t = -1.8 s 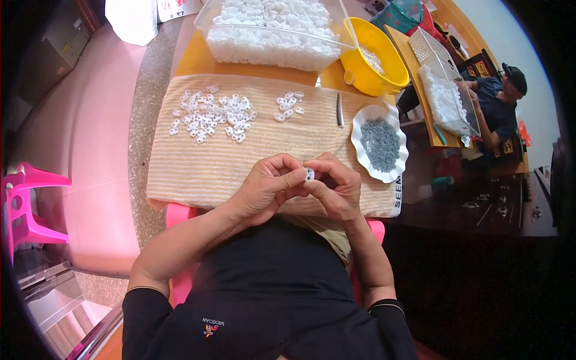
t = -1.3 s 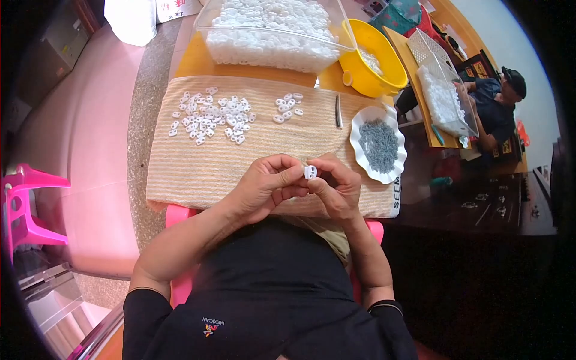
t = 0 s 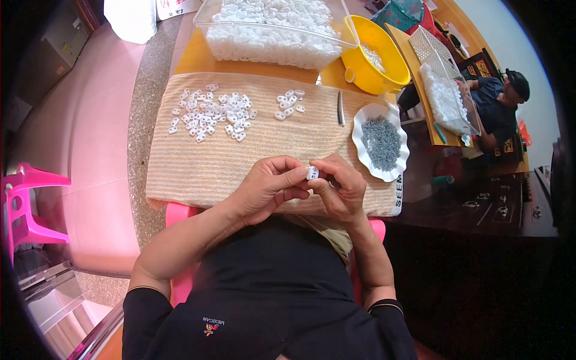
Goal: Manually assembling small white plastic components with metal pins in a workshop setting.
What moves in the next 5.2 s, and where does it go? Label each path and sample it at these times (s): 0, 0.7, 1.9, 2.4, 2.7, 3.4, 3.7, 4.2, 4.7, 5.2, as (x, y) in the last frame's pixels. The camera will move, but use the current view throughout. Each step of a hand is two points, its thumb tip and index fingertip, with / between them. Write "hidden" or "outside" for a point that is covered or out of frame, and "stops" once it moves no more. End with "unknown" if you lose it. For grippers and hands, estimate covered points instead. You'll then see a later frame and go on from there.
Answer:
left hand: (302, 169)/(306, 172) (301, 170)/(303, 171) (300, 178)/(296, 174) (300, 178)/(293, 175) (299, 178)/(292, 176) (299, 176)/(293, 176) (299, 176)/(294, 175) (300, 167)/(300, 163) stops
right hand: (308, 182)/(312, 164) (309, 183)/(310, 164) (299, 186)/(307, 174) (300, 184)/(308, 178) (301, 185)/(310, 183) (300, 183)/(308, 178) (301, 184)/(308, 178) (301, 178)/(309, 160) (302, 179)/(310, 161) (302, 180)/(310, 165)

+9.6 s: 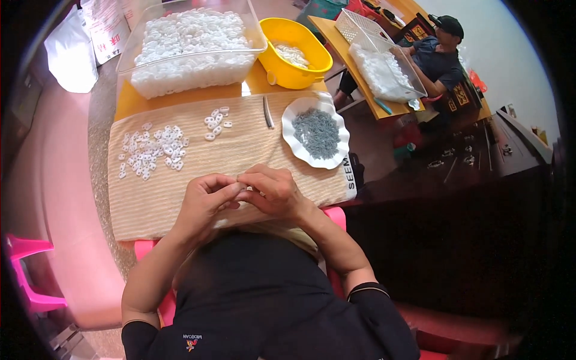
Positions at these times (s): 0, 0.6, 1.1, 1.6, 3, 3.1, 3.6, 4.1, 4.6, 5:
small white plastic component: (245, 184) (245, 184) (245, 185) (240, 184) (250, 188) (250, 188) (248, 190) (250, 190) stops
left hand: (235, 185)/(239, 185) (239, 184)/(244, 183) (237, 185)/(242, 184) (233, 183)/(235, 182) (245, 198)/(242, 187) (245, 199)/(243, 188) (244, 196)/(244, 189) (242, 191)/(249, 190) stops
right hand: (241, 195)/(244, 180) (244, 194)/(245, 177) (255, 186)/(259, 169) (370, 115)/(369, 111) (259, 189)/(255, 178) (259, 190)/(256, 178) (257, 190)/(251, 185) stops

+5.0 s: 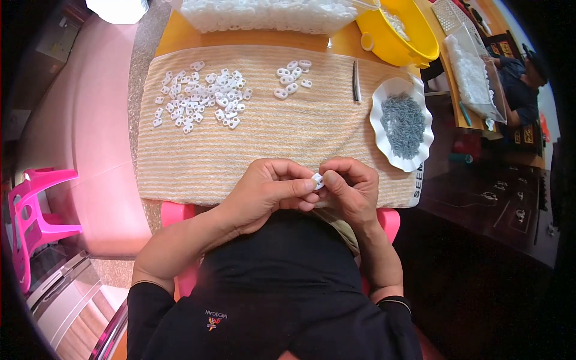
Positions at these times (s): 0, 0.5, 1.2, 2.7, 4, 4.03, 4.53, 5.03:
small white plastic component: (317, 181) (317, 181) (321, 193) (324, 189) (320, 185) (320, 185) (318, 187) (315, 204)
left hand: (310, 180)/(316, 180) (310, 181)/(312, 174) (312, 190)/(307, 178) (313, 187)/(311, 181) (313, 186)/(311, 177) (313, 186)/(310, 176) (313, 193)/(308, 184) (309, 207)/(304, 193)
right hand: (327, 175)/(322, 167) (317, 190)/(315, 167) (314, 200)/(317, 183) (314, 196)/(325, 179) (314, 195)/(319, 175) (315, 194)/(320, 176) (320, 194)/(320, 187) (321, 209)/(319, 201)

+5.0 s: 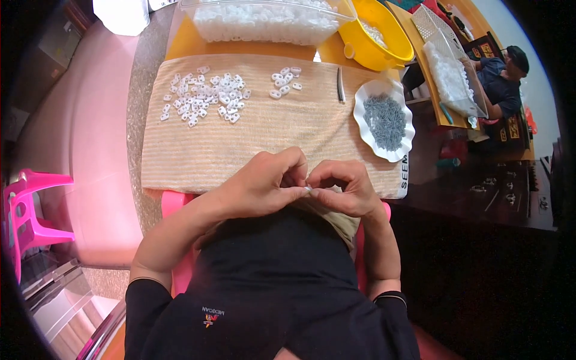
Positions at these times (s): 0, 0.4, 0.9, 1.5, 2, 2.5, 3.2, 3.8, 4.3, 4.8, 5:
small white plastic component: (309, 188) (308, 199) (307, 178) (311, 163) (295, 150) (290, 155) (298, 152) hidden hidden hidden hidden
folding knife with teal handle: (446, 113) (446, 113) (446, 113) (446, 113) (446, 113) (446, 113) (445, 109) (318, 165) (319, 165) (316, 170) (316, 172)
left hand: (303, 191)/(298, 178) (304, 197)/(298, 181) (302, 180)/(287, 164) (308, 166)/(309, 161) (293, 151)/(292, 148) (286, 156)/(287, 147) (290, 159)/(294, 153) (307, 179)/(308, 173) (306, 175)/(304, 173) (305, 179)/(304, 177) (305, 180)/(303, 180)
right hand: (315, 193)/(312, 185) (319, 198)/(316, 194) (318, 184)/(313, 172) (316, 167)/(312, 160) (435, 108)/(435, 107) (435, 115)/(449, 111) (444, 107)/(443, 106) (321, 170)/(314, 160) (321, 170)/(315, 161) (318, 175)/(310, 167) (319, 176)/(311, 168)

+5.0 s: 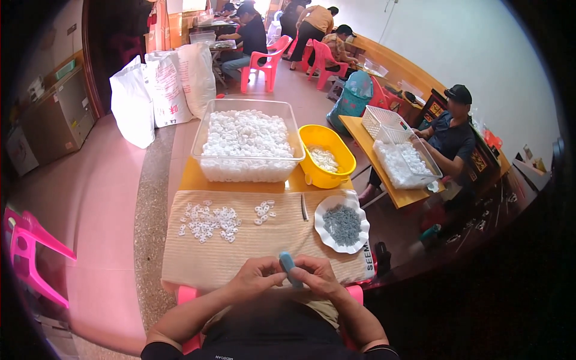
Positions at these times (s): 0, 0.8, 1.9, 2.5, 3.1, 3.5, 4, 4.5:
folding knife with teal handle: (290, 269) (302, 266) (321, 305) (310, 299) (325, 289) (317, 281) stops
left hand: (283, 276)/(282, 276) (278, 269)/(277, 267) (288, 309)/(297, 302) (287, 309)/(299, 304) (288, 284)/(293, 274) (282, 267)/(285, 261) stops
right hand: (292, 272)/(287, 268) (307, 268)/(302, 262) (313, 292)/(298, 282) (311, 292)/(300, 298) (313, 279)/(311, 280) (306, 268)/(305, 269) stops

